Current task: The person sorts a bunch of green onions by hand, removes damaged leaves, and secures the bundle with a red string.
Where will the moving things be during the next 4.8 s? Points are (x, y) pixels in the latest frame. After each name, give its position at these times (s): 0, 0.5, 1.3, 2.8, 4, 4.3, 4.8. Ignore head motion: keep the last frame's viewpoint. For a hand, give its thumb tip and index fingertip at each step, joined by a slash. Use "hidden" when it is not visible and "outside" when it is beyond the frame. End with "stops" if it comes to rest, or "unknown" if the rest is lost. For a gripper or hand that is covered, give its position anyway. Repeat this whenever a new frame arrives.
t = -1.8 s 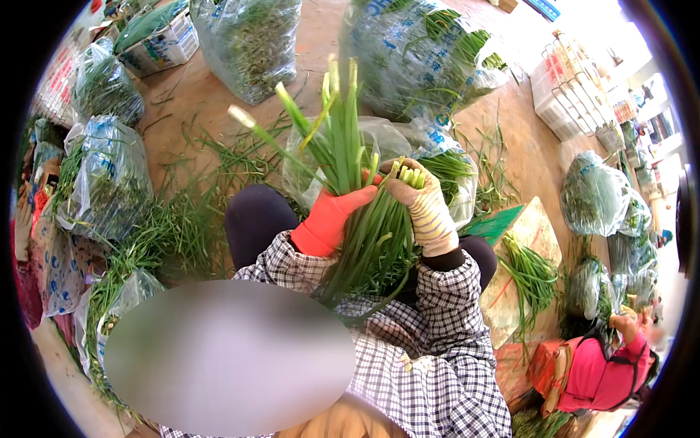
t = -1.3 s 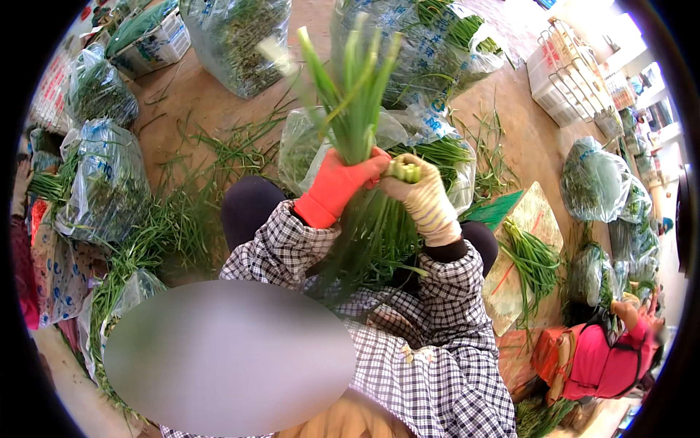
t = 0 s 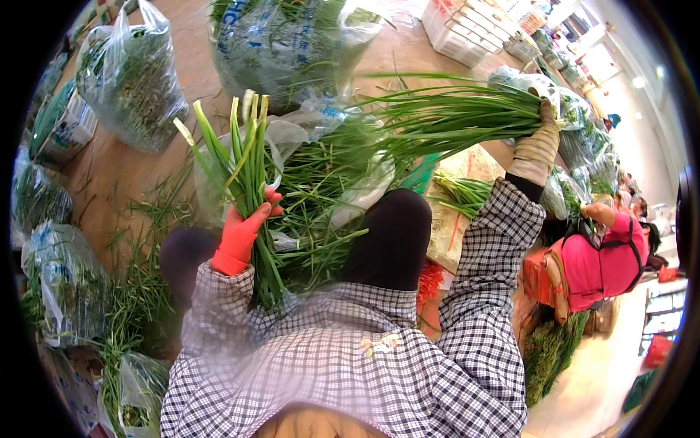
bunch of trimmed green onions: (472, 114) (555, 149) (476, 195) (476, 195) (476, 195) (476, 195) hidden
bunch of long green onions with pale ends: (247, 184) (270, 188) (302, 198) (274, 215) (477, 122) (562, 137) (474, 190)
left hand: (267, 204)/(269, 189) (279, 214)/(283, 198) (296, 219)/(319, 211) (299, 241)/(315, 223) (307, 244)/(306, 213) (313, 249)/(311, 212) (326, 253)/(320, 217)
right hand: (548, 99)/(533, 90) (588, 128)/(590, 126) (436, 167)/(451, 151) (306, 136)/(293, 144) (567, 92)/(553, 73) (611, 135)/(618, 126) (475, 169)/(474, 155)

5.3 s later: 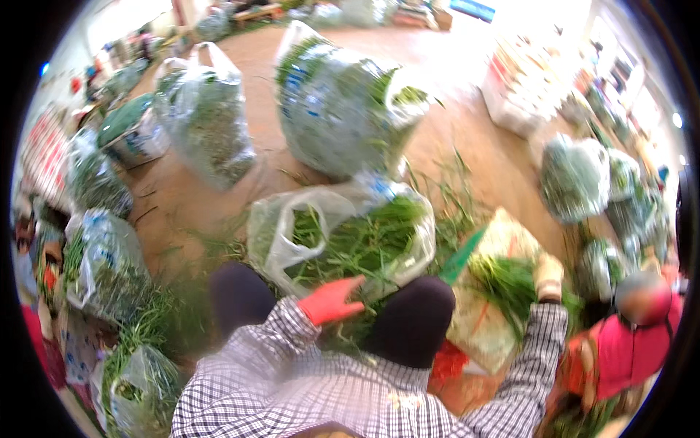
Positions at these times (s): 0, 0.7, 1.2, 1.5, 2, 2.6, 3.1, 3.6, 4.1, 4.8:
bunch of long green onions with pale ends: (516, 280) (602, 212) (520, 277) (512, 274) stops
single green onion stalk: hidden (485, 294) (485, 294) (473, 288) (447, 263) (424, 267) (573, 313) hidden hidden hidden
left hand: (363, 307)/(363, 276) (362, 302)/(365, 269) (389, 275)/(395, 256) (431, 276)/(436, 263) (391, 252)/(396, 257) (377, 252)/(387, 251) (317, 200)/(329, 202) (346, 352)/(351, 344) (363, 301)/(362, 302) (310, 181)/(311, 190)
right hand: (542, 263)/(542, 262) (556, 180)/(554, 172) (484, 259)/(487, 252) (483, 261)/(504, 234) (513, 296)/(520, 285) (448, 291)/(451, 270) (572, 306)/(566, 301) (504, 271)/(513, 245) (426, 242)/(427, 227) (380, 206)/(377, 199)

